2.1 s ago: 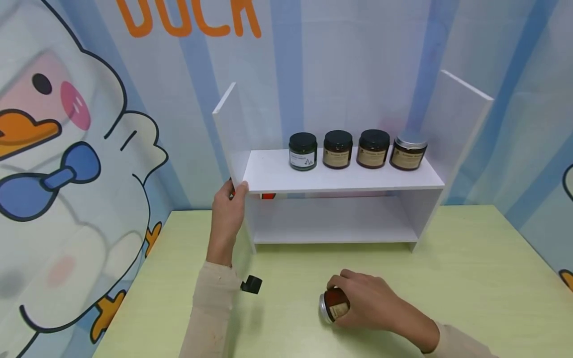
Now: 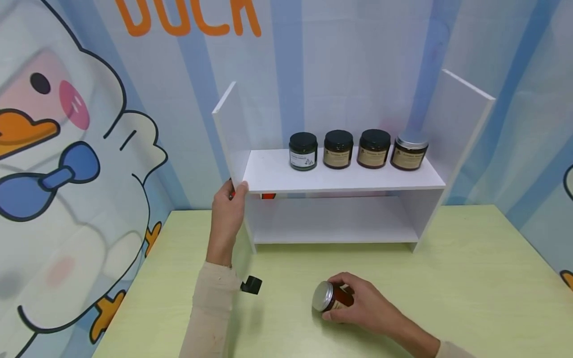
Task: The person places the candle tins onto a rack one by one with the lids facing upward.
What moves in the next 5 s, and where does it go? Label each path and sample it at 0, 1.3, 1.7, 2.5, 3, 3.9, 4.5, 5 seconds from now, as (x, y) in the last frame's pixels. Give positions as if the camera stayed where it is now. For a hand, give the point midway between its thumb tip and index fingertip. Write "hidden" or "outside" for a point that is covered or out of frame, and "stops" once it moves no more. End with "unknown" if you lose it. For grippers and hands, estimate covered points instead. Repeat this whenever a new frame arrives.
amber candle jar with silver lid: (332, 298) (329, 303) (327, 307) (327, 307) (327, 305) (336, 261) (342, 228) (344, 210)
right hand: (322, 290) (320, 294) (319, 298) (318, 295) (320, 293) (329, 248) (336, 217) (338, 199)

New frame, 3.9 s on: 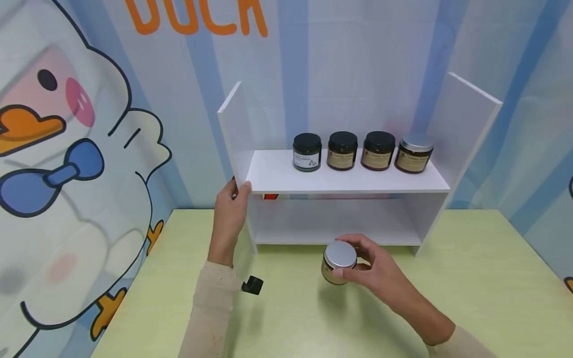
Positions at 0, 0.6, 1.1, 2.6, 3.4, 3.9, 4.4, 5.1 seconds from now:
amber candle jar with silver lid: (338, 263) (345, 230) (347, 212) (349, 180) (348, 174) (345, 172) (334, 172) (324, 173)
right hand: (332, 250) (339, 218) (342, 201) (340, 170) (342, 164) (340, 163) (330, 164) (320, 165)

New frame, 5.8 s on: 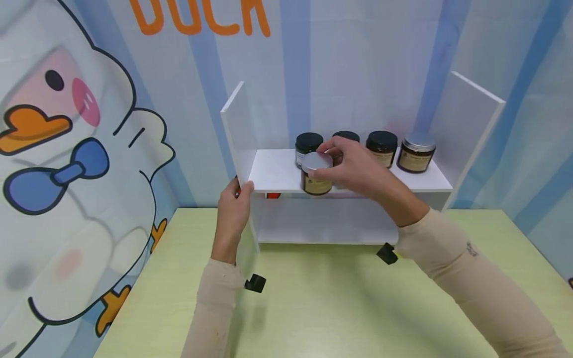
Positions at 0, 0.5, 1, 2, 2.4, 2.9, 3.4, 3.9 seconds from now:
amber candle jar with silver lid: (317, 174) (307, 173) (297, 171) (280, 168) (276, 167) (272, 167) stops
right hand: (312, 167) (302, 166) (292, 163) (277, 166) (274, 166) (270, 165) (270, 159) unknown

